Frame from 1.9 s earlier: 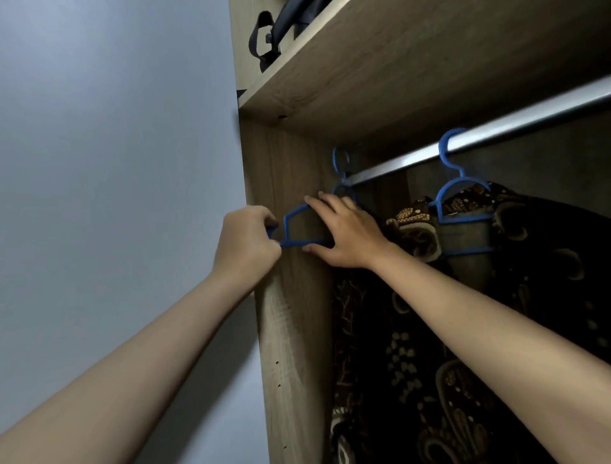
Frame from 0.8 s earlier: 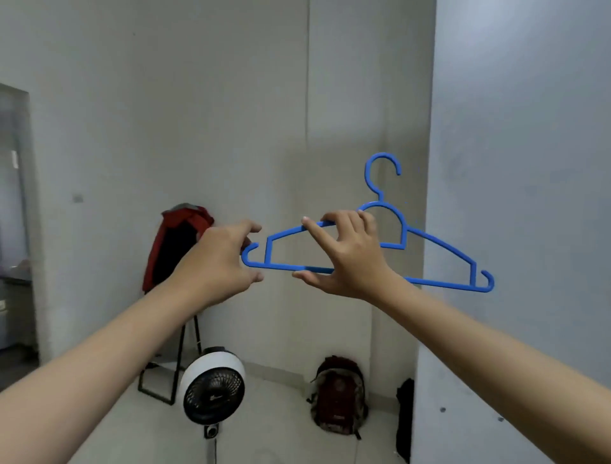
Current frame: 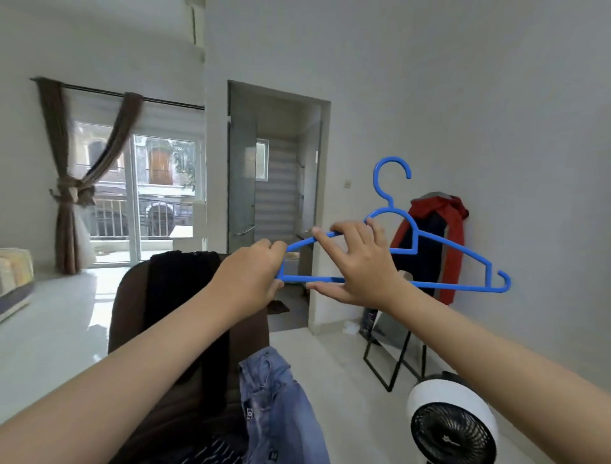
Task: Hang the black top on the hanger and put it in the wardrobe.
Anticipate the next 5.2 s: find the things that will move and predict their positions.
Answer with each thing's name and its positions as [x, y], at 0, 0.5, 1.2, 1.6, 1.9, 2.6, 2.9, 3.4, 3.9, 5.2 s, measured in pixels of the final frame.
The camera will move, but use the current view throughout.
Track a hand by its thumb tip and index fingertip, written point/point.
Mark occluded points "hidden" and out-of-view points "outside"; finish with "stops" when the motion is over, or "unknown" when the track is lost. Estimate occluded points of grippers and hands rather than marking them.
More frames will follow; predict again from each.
blue plastic hanger: [391, 251] [316, 255] [264, 257] [250, 260] [246, 264] [241, 265] [237, 263] [233, 263] [236, 263] [241, 240]
left hand: [284, 276]/[282, 250] [235, 280]/[234, 264] [186, 274]/[174, 261] [183, 274]/[171, 263] [171, 276]/[172, 265] [174, 273]/[162, 257] [164, 280]/[165, 265] [167, 284]/[159, 278] [161, 256]/[147, 256] [146, 235]/[173, 232]
right hand: [309, 276]/[322, 228] [287, 281]/[296, 229] [252, 282]/[254, 239] [239, 278]/[243, 241] [234, 282]/[238, 246] [230, 282]/[236, 247] [225, 280]/[232, 245] [224, 280]/[224, 246] [229, 284]/[230, 250] [225, 257]/[234, 220]

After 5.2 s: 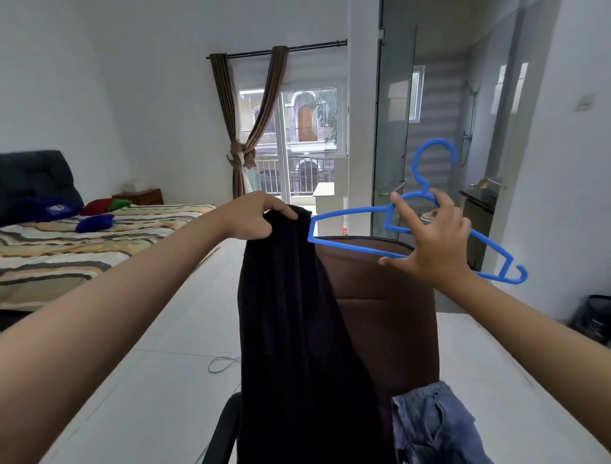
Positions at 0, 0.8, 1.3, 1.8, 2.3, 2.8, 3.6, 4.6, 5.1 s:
blue plastic hanger: [412, 232] [433, 243] [424, 240] [410, 234] [377, 211] [353, 218] [339, 207] [412, 227] [467, 257]
black long-sleeved top: [301, 344] [331, 343] [335, 350] [318, 354] [309, 347] [314, 351] [335, 350] [384, 368] [426, 411]
left hand: [259, 227]/[299, 218] [304, 223]/[355, 212] [314, 218]/[374, 208] [332, 219]/[373, 199] [300, 200]/[336, 178] [276, 204]/[310, 186] [264, 201]/[294, 187] [295, 229]/[320, 208] [331, 260]/[348, 238]
right hand: [380, 260]/[400, 193] [387, 265]/[417, 195] [384, 272]/[407, 189] [377, 279]/[394, 212] [384, 338]/[392, 324] [417, 311]/[417, 303] [500, 268]/[533, 260] [522, 237]/[530, 232] outside

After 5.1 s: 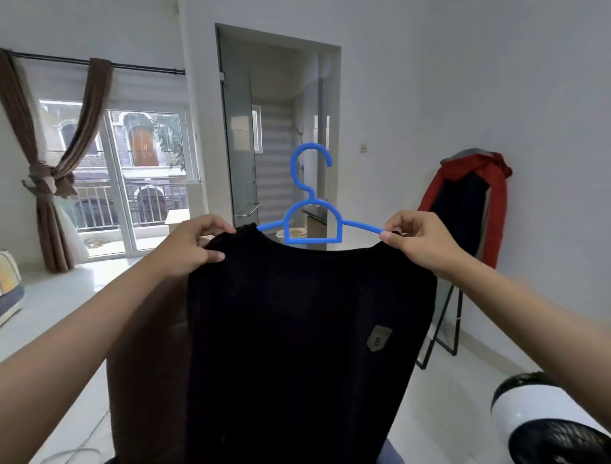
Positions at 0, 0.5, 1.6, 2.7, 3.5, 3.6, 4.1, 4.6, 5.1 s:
blue plastic hanger: [312, 237] [524, 269] hidden hidden hidden hidden hidden hidden hidden
black long-sleeved top: [305, 349] [418, 415] hidden hidden hidden hidden hidden hidden hidden
left hand: [221, 260]/[235, 237] [336, 257]/[360, 231] outside unknown
right hand: [379, 235]/[384, 238] [556, 249]/[575, 196] unknown

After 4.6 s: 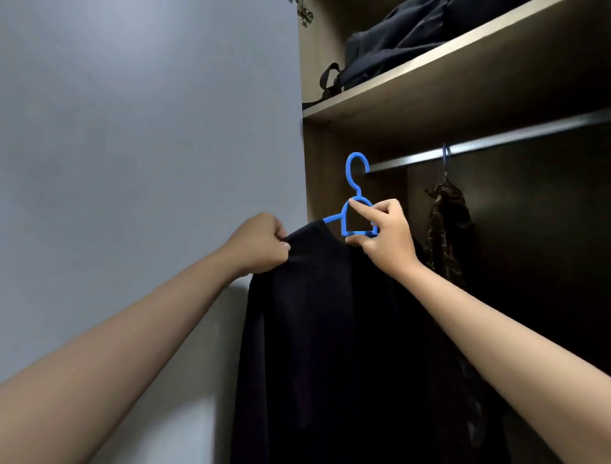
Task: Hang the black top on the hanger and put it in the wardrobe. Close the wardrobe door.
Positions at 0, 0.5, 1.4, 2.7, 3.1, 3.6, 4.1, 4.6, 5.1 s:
blue plastic hanger: [358, 231] [354, 214] [383, 187] [397, 197] [370, 209] [370, 209] [370, 209] [370, 209] hidden
black long-sleeved top: [329, 349] [344, 318] [375, 276] [389, 286] [335, 376] [335, 376] [335, 376] [335, 376] hidden
white wardrobe door: [153, 210] [153, 210] [153, 210] [153, 210] [153, 210] [153, 210] [221, 283] [255, 281] [383, 380]
left hand: [278, 247]/[276, 255] [297, 242]/[300, 245] [341, 210]/[341, 204] [340, 233]/[339, 228] [268, 317]/[264, 294] outside outside outside outside
right hand: [349, 239]/[353, 199] [342, 220]/[349, 197] [373, 195]/[375, 184] [382, 210]/[388, 199] [294, 264]/[302, 241] outside outside [86, 429]/[90, 381] [491, 450]/[494, 344]

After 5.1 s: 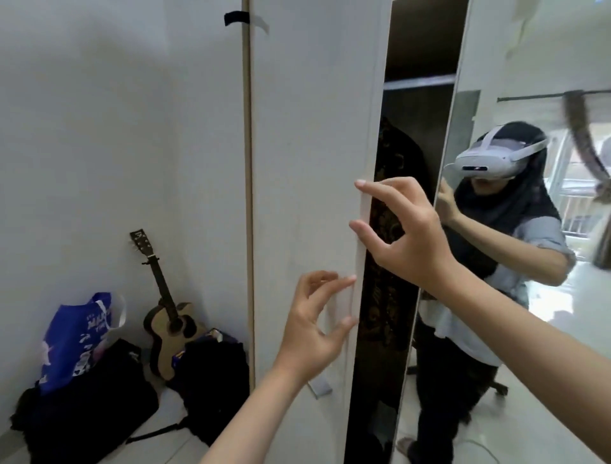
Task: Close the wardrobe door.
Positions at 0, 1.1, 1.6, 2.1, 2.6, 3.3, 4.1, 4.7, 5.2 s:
white wardrobe door: [310, 230] [334, 194] [328, 186] [328, 186] hidden hidden hidden hidden hidden
left hand: [360, 314]/[355, 277] [406, 309]/[415, 256] [415, 322]/[414, 282] outside/[589, 413] outside outside unknown
right hand: [353, 220]/[361, 181] [417, 230]/[428, 182] [430, 250]/[439, 207] outside outside outside unknown

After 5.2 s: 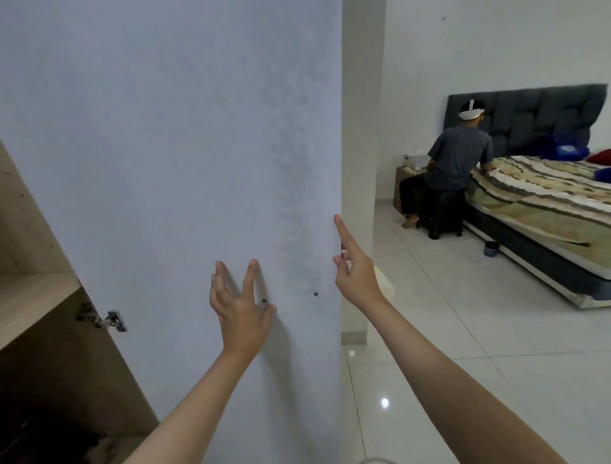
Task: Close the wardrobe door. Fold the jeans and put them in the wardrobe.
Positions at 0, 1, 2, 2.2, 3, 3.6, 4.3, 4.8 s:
white wardrobe door: [205, 210] [193, 257] hidden hidden hidden hidden hidden hidden
left hand: [273, 308]/[252, 262] [365, 410]/[346, 342] unknown
right hand: [338, 257]/[334, 216] [421, 410]/[432, 352] unknown

